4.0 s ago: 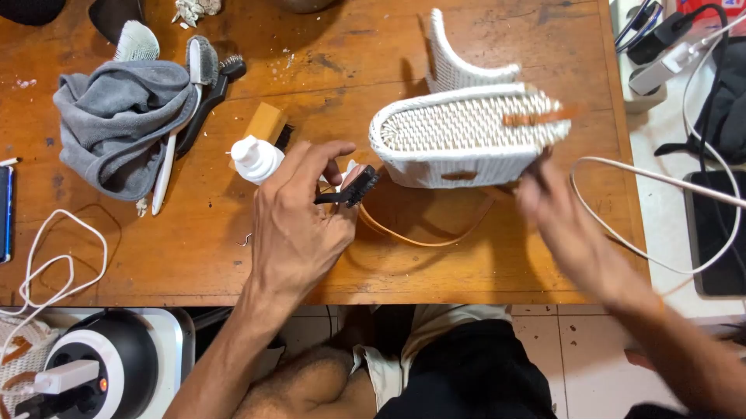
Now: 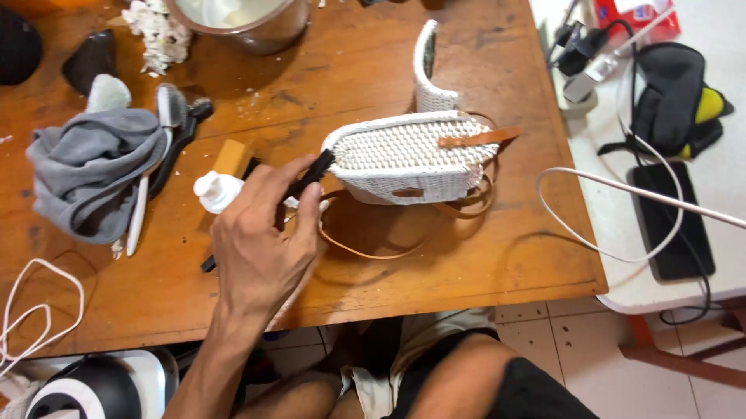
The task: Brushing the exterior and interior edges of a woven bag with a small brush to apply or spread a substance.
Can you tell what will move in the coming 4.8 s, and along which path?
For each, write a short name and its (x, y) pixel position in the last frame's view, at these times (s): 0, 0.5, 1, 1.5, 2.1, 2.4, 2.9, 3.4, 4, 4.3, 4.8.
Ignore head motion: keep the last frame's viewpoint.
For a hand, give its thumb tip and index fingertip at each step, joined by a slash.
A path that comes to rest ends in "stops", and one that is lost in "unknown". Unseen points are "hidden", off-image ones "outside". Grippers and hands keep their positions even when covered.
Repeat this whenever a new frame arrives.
white woven bag with leather strap: (410, 157) (410, 157) (410, 157) (410, 157) (410, 134) (421, 131) (424, 156) (428, 183) stops
small black long-handled brush: (297, 187) (305, 196) (314, 189) (258, 201) (192, 221) (232, 209) (271, 218) (355, 174) (359, 179) (364, 185) (365, 187)
foam bottle with white pump: (224, 196) (224, 196) (224, 196) (224, 196) (224, 196) (245, 199) (294, 195) (373, 156) (377, 159) (382, 163) (381, 164)
left hand: (314, 187)/(316, 160) (320, 199)/(321, 172) (318, 193)/(322, 161) (252, 206)/(262, 179) (255, 221)/(190, 175) (267, 210)/(229, 171) (311, 193)/(278, 124) (389, 173)/(405, 112) (376, 197)/(404, 113) (378, 196)/(405, 115) (371, 191)/(401, 119)

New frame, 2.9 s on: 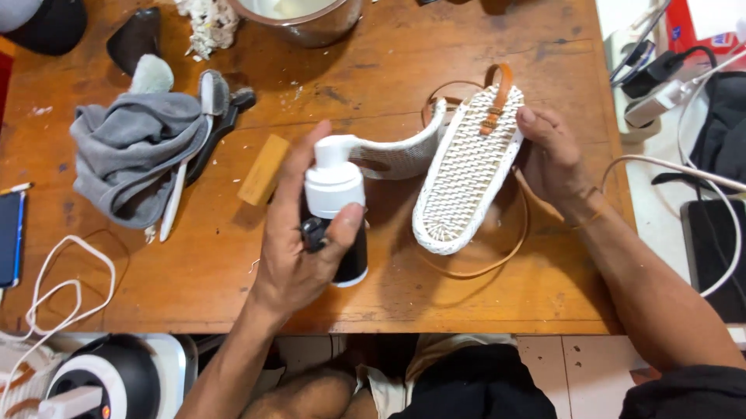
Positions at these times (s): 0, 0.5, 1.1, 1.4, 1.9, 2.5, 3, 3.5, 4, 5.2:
white woven bag with leather strap: (466, 166) (469, 197) (465, 197) (465, 196) (465, 197) (465, 191) (466, 194) (468, 196) (467, 189) (464, 188)
small black long-handled brush: (312, 233) (403, 189) (402, 192) (407, 199) (407, 200) (406, 261) (406, 302) (442, 197) (419, 257) (275, 109)
foam bottle with white pump: (337, 209) (422, 172) (422, 173) (426, 178) (423, 178) (419, 238) (419, 276) (440, 165) (438, 240) (279, 106)
left hand: (356, 209)/(324, 130) (441, 191)/(462, 125) (417, 211)/(458, 125) (420, 210)/(459, 127) (412, 204)/(453, 130) (421, 257)/(459, 196) (421, 317)/(463, 241) (454, 220)/(495, 141) (454, 278)/(481, 192) (319, 101)/(268, 63)
right hand: (520, 113)/(494, 127) (499, 146)/(479, 152) (499, 147)/(481, 158) (499, 146)/(486, 161) (500, 146)/(488, 163) (499, 145)/(478, 159) (499, 143)/(481, 155) (526, 148)/(507, 142) (510, 141)/(477, 152) (522, 139)/(503, 136)

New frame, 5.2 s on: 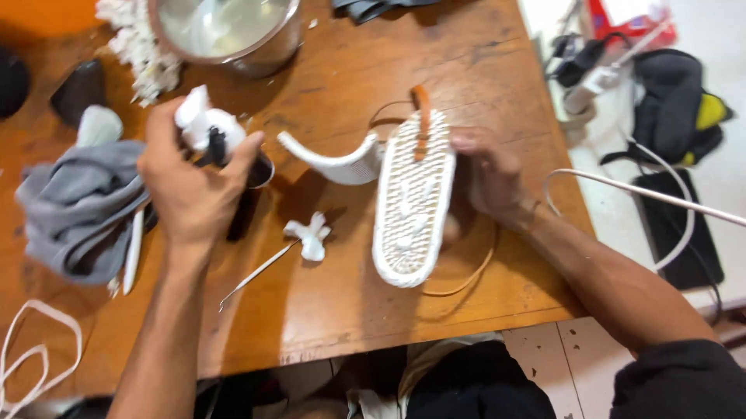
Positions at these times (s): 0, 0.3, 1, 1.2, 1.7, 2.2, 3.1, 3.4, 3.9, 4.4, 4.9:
white woven bag with leather strap: (414, 198) (412, 198) (418, 202) (420, 202) (416, 204) (415, 209) (428, 214) stops
small black long-handled brush: (217, 147) (239, 133) (205, 8) (208, 1) (212, 7) (206, 62) (322, 175) (339, 123) (349, 120) (391, 153) (364, 101)
foam bottle with white pump: (227, 142) (243, 136) (242, 151) stops
left hand: (260, 133)/(202, 104) (272, 130)/(221, 104) (198, 41)/(202, 4) (217, 32)/(222, 14) (214, 42)/(204, 11) (187, 75)/(198, 39) (386, 203)/(369, 197) (398, 153)/(376, 152) (405, 148)/(386, 151) (433, 184)/(413, 175) (413, 138)/(394, 132)
right hand: (463, 144)/(446, 142) (456, 141)/(430, 154) (455, 142)/(428, 161) (463, 132)/(421, 154) (452, 137)/(415, 154) (453, 137)/(417, 160) (443, 141)/(439, 174) (442, 143)/(431, 170) (440, 141)/(427, 166) (438, 139)/(439, 167) (440, 138)/(442, 170)

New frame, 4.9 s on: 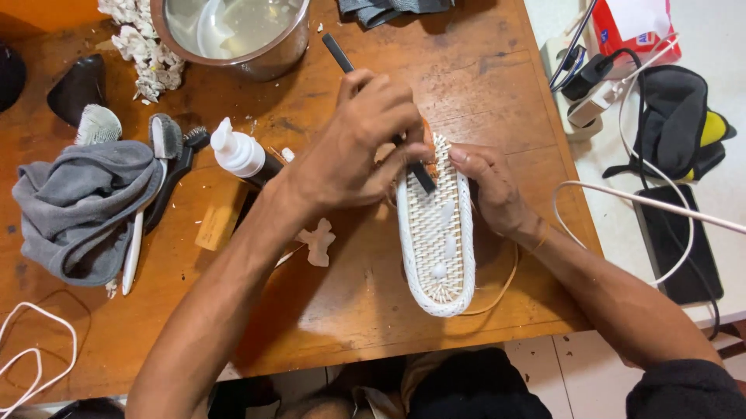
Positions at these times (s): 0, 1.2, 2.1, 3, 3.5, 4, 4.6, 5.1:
small black long-handled brush: (380, 114) (382, 135) (378, 146) (394, 178) (378, 182) (385, 198) (418, 173) (409, 185)
left hand: (429, 154)/(408, 146) (439, 208)/(421, 196) (435, 219)/(423, 212) (460, 212)/(436, 192) (451, 197)/(426, 189) (449, 222)/(427, 216) (465, 222)/(452, 207) (445, 214)/(445, 212)
right hand: (454, 153)/(454, 184) (451, 154)/(452, 184) (452, 154)/(456, 187) (459, 154)/(453, 181) (460, 153)/(431, 172) (457, 155)/(437, 182) (461, 156)/(444, 181) (455, 154)/(436, 183)

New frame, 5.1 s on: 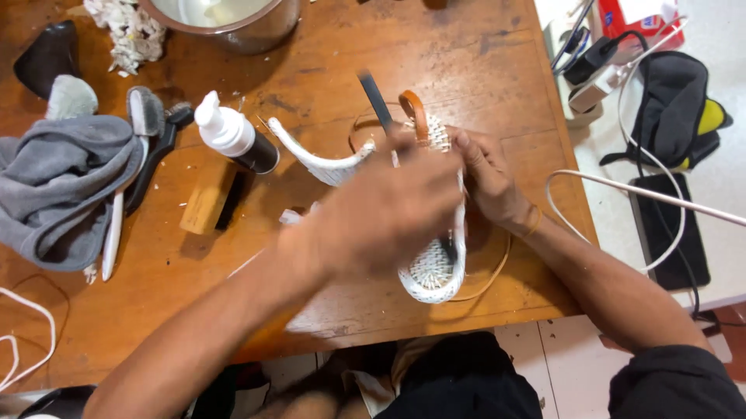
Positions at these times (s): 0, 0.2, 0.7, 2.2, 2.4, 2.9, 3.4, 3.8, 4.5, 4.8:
small black long-handled brush: (408, 165) (383, 161) (386, 190) (377, 181) (390, 209) (386, 196) (387, 176) (379, 147) (404, 203) (402, 196)
left hand: (445, 197)/(446, 194) (452, 219)/(427, 207) (454, 246)/(429, 227) (456, 238)/(433, 225) (459, 251)/(439, 243) (444, 257)/(426, 249) (439, 203)/(430, 218) (446, 186)/(430, 187) (423, 210)/(439, 233) (433, 214)/(431, 232)
right hand: (457, 133)/(435, 164) (452, 131)/(444, 163) (452, 129)/(457, 162) (453, 131)/(460, 167) stops

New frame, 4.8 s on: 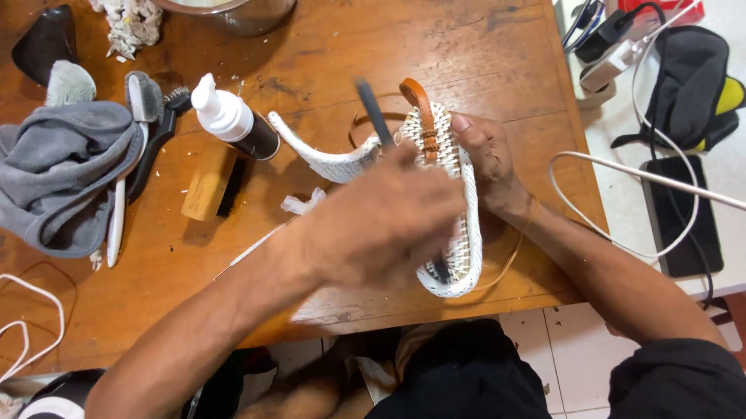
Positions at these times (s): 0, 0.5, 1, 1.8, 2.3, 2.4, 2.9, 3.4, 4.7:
white woven bag with leather strap: (441, 200) (440, 203) (445, 210) (443, 210) (442, 208) (444, 209) (439, 205) (433, 210) (452, 189)
small black long-handled brush: (403, 180) (374, 118) (401, 136) (406, 134) (398, 144) (414, 138) (395, 66) (400, 72) (258, 203)
small crumpled white tissue: (303, 205) (303, 205) (303, 205) (303, 205) (303, 205) (303, 205) (303, 205) (303, 205) (313, 219)
left hand: (435, 200)/(433, 218) (418, 176)/(416, 187) (428, 191)/(432, 195) (423, 178)/(432, 191) (427, 177)/(454, 185) (450, 190)/(458, 202) (449, 106)/(447, 119) (447, 115)/(452, 130) (296, 204)/(308, 192)
right hand: (455, 119)/(464, 154) (453, 120)/(456, 157) (451, 122)/(456, 156) (451, 128)/(451, 163) (447, 123)/(452, 158) (449, 126)/(451, 158) (454, 136)/(453, 159) (481, 115)/(457, 138) (504, 95)/(416, 94)

